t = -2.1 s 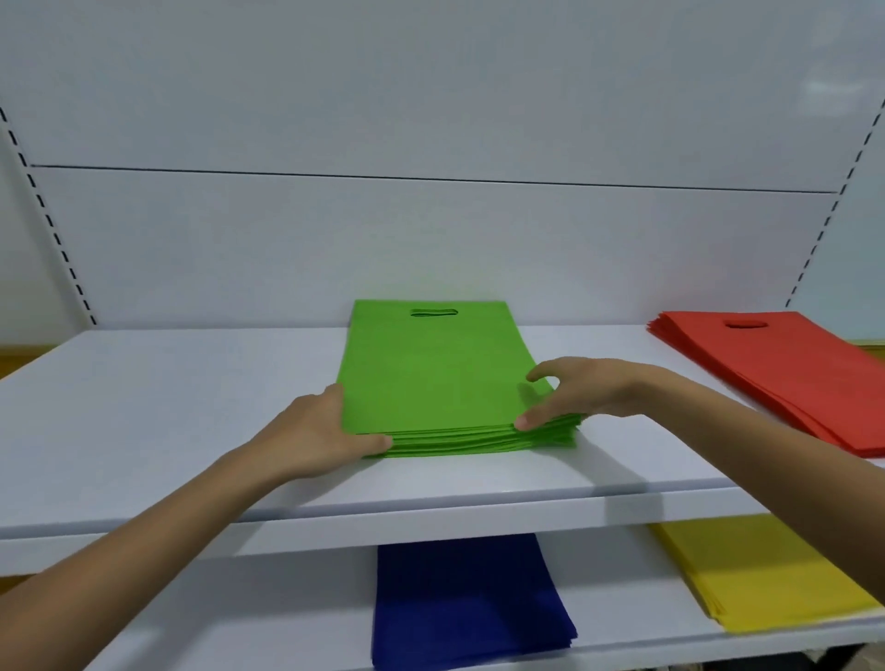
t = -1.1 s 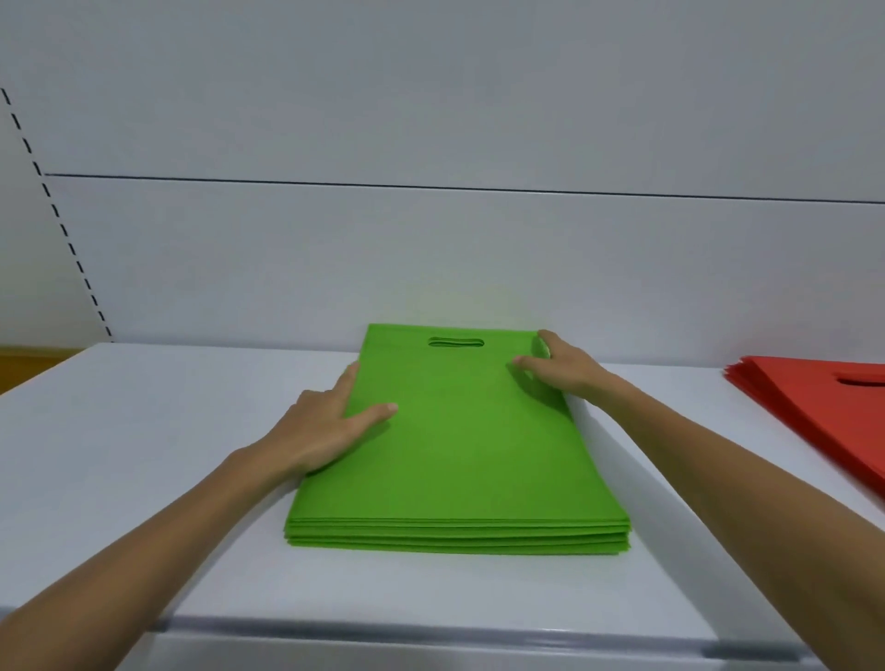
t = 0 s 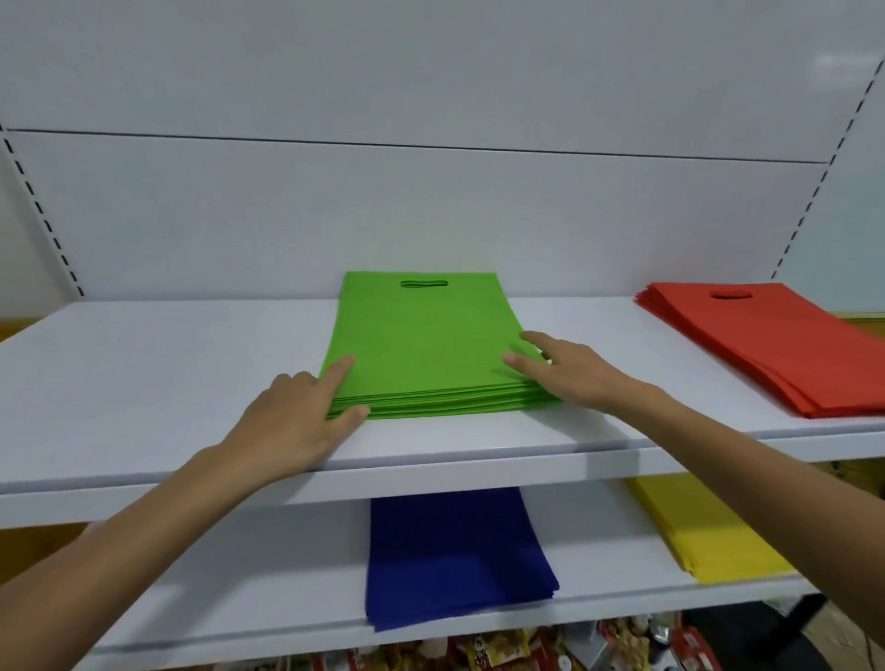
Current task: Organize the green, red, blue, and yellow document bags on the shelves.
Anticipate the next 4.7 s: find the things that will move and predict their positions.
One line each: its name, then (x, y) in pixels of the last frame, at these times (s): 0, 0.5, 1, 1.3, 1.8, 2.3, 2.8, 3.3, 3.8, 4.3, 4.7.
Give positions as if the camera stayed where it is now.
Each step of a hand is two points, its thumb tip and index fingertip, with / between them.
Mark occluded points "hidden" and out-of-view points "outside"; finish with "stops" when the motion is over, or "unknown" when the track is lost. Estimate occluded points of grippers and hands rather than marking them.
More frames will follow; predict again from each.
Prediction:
stack of green bags: (429, 339) (429, 338) (430, 340) (412, 329) stops
stack of red bags: (777, 343) (777, 343) (777, 343) (777, 343) (777, 343) (777, 344) (785, 341) (759, 338) (763, 335) stops
left hand: (372, 404)/(354, 350) (391, 435)/(373, 366) (372, 424)/(360, 355) (475, 395)/(453, 318) (797, 370)/(736, 321) outside/(792, 341) (854, 401)/(778, 333) (838, 394)/(749, 323) (834, 395)/(760, 315) (824, 383)/(758, 319) (837, 400)/(771, 324)
right hand: (503, 356)/(517, 331) (507, 387)/(509, 350) (514, 356)/(523, 330) (609, 344)/(614, 305) outside outside outside outside/(876, 331) outside outside outside

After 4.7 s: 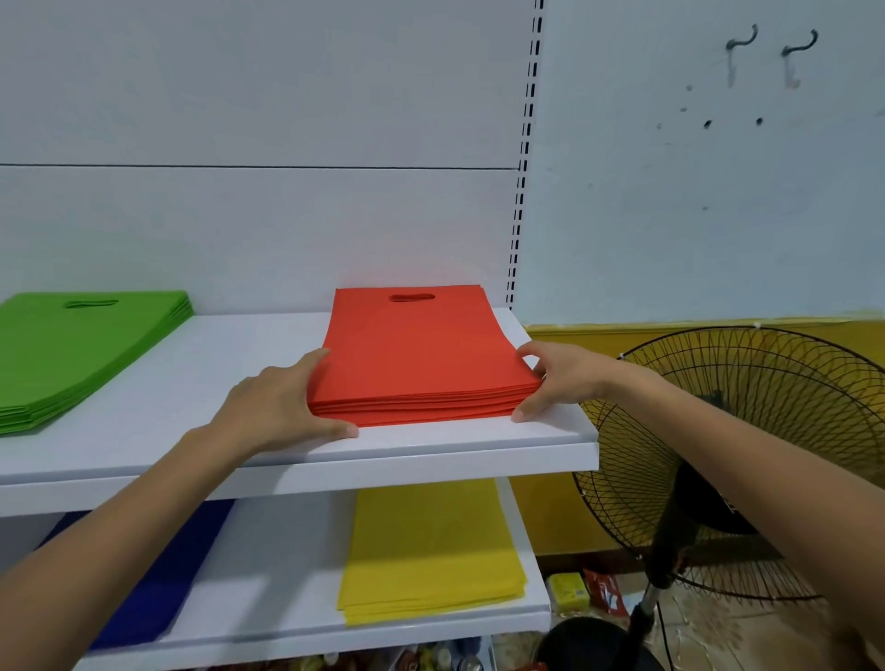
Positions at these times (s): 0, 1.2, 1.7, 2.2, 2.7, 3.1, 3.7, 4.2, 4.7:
stack of red bags: (419, 350) (426, 352) (418, 354) (424, 373) (430, 394) (435, 393) (428, 371) (422, 354) (420, 351)
left hand: (360, 423)/(331, 341) (356, 408)/(339, 377) (371, 418)/(339, 367) (369, 315)/(344, 307) (375, 303)/(343, 287) (381, 313)/(348, 297) (383, 324)/(347, 313) (382, 411)/(345, 335) (345, 404)/(332, 337)
right hand: (510, 417)/(511, 352) (495, 412)/(516, 374) (489, 403)/(501, 361) (486, 328)/(505, 312) (458, 302)/(474, 289) (466, 291)/(484, 284) (474, 306)/(488, 317) (479, 371)/(500, 337) (517, 411)/(504, 355)

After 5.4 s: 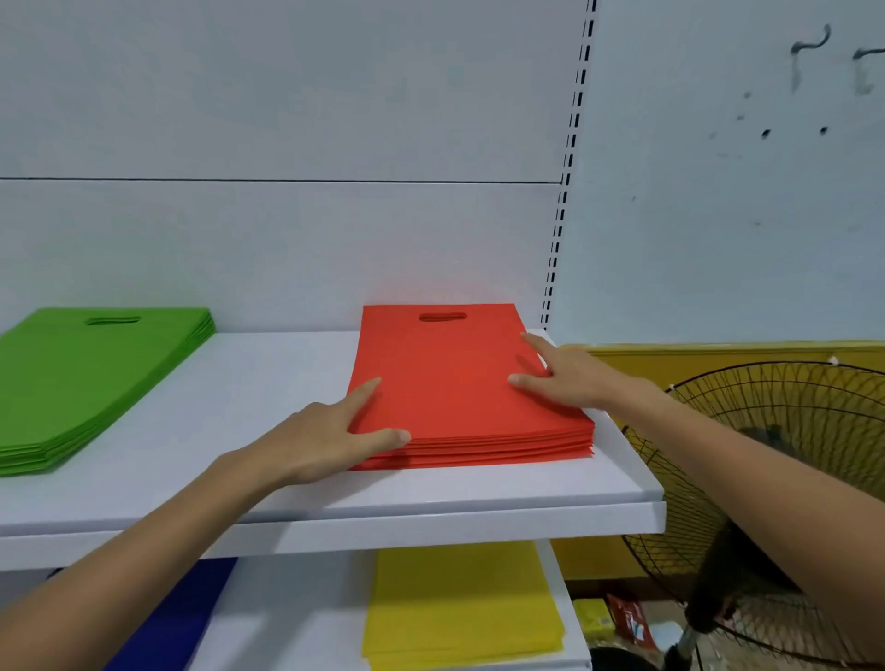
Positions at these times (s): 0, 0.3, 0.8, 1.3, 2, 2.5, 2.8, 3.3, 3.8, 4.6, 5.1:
stack of red bags: (454, 380) (453, 382) (453, 377) (463, 341) (463, 341) (463, 341) hidden hidden hidden hidden hidden
stack of blue bags: (177, 616) (177, 616) (177, 616) (177, 616) (177, 616) (177, 616) (123, 586) (139, 578) (146, 579) (161, 572) (164, 571)
left hand: (415, 434)/(386, 372) (414, 401)/(378, 350) (390, 394)/(360, 350) (121, 555)/(122, 468) outside outside outside (15, 648)/(31, 597) (29, 621)/(36, 570) (63, 586)/(78, 541) (78, 584)/(71, 539)
right hand: (509, 373)/(524, 331) (518, 358)/(533, 344) (526, 363)/(541, 350) (345, 382)/(351, 322) outside (144, 636)/(178, 575) (202, 598)/(237, 559) (193, 575)/(236, 539) (200, 558)/(242, 523) (213, 551)/(241, 499) (215, 529)/(241, 491)

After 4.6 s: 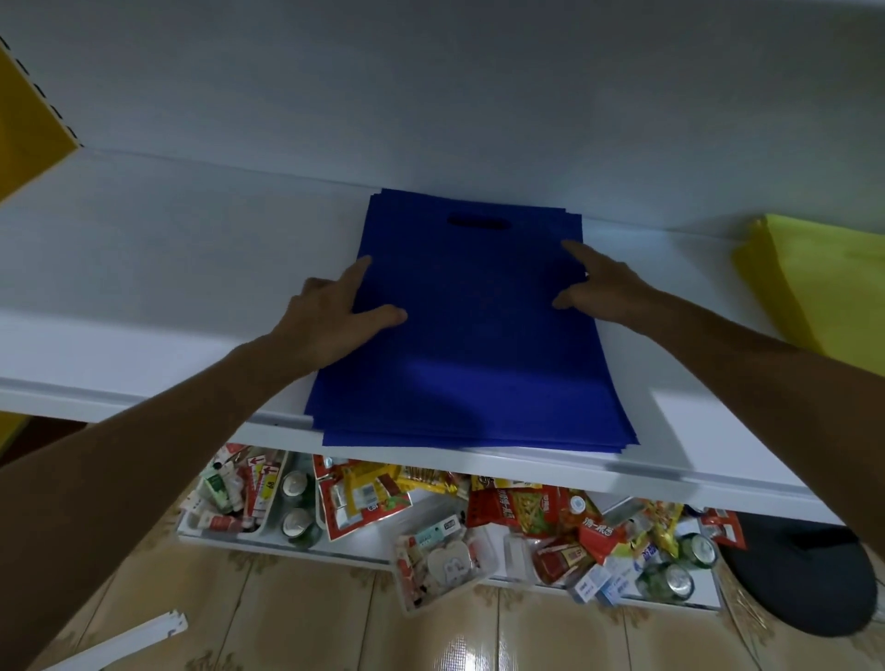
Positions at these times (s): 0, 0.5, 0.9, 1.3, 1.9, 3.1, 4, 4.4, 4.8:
stack of blue bags: (473, 318) (471, 317) (471, 316) (470, 314) (466, 312) (468, 288) stops
left hand: (413, 306)/(371, 254) (396, 311)/(358, 251) (402, 319)/(368, 253) (406, 325)/(358, 259) (378, 460)/(361, 320) (371, 374)/(344, 289) (379, 386)/(352, 296) (388, 390)/(361, 298) (372, 400)/(358, 317)
right hand: (549, 303)/(564, 240) (553, 272)/(574, 228) (545, 287)/(559, 242) (552, 301)/(578, 263) (552, 454)/(565, 337) (548, 413)/(576, 313) (547, 412)/(576, 336) (547, 403)/(576, 342) (541, 406)/(570, 339)

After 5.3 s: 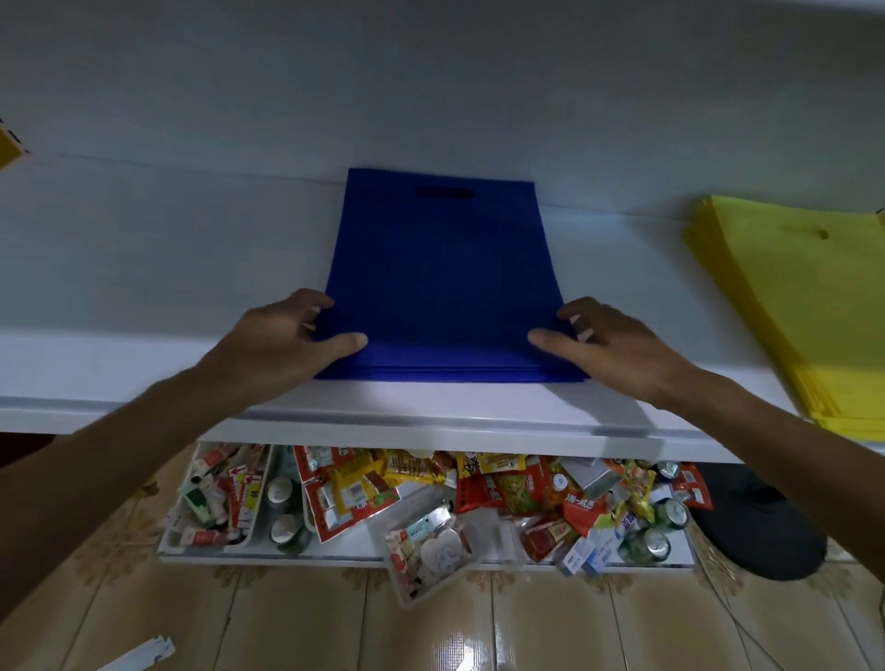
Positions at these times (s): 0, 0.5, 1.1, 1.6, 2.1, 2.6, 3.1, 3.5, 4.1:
left hand: (363, 333)/(339, 293) (396, 283)/(344, 228) (363, 323)/(330, 268) (350, 376)/(332, 284) (363, 371)/(339, 293) (357, 356)/(334, 280) (364, 292)/(323, 256) (367, 322)/(324, 267) (445, 342)/(413, 275)
right hand: (527, 329)/(549, 312) (534, 248)/(540, 242) (538, 277)/(554, 275) (517, 378)/(537, 293) (513, 388)/(529, 304) (523, 304)/(529, 287) (518, 253)/(539, 221) (520, 264)/(550, 233) (654, 302)/(695, 261)

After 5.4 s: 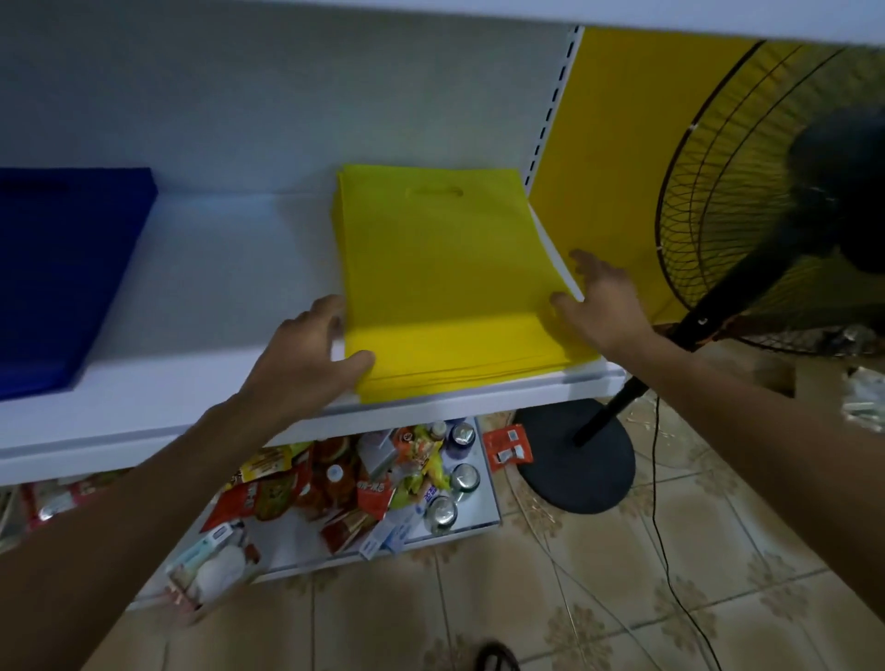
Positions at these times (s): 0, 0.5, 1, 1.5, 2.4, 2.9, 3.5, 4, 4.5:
left hand: (382, 349)/(349, 301) (397, 342)/(354, 284) (449, 383)/(369, 286) (415, 392)/(364, 286) (406, 373)/(355, 279) (403, 355)/(347, 276) (408, 370)/(362, 291) (405, 368)/(357, 285) (410, 373)/(358, 282)
right hand: (546, 290)/(570, 256) (528, 282)/(542, 264) (520, 290)/(533, 249) (545, 377)/(535, 282) (529, 364)/(527, 273) (516, 308)/(540, 270) (533, 358)/(544, 294) (536, 351)/(540, 258) (536, 360)/(535, 256)

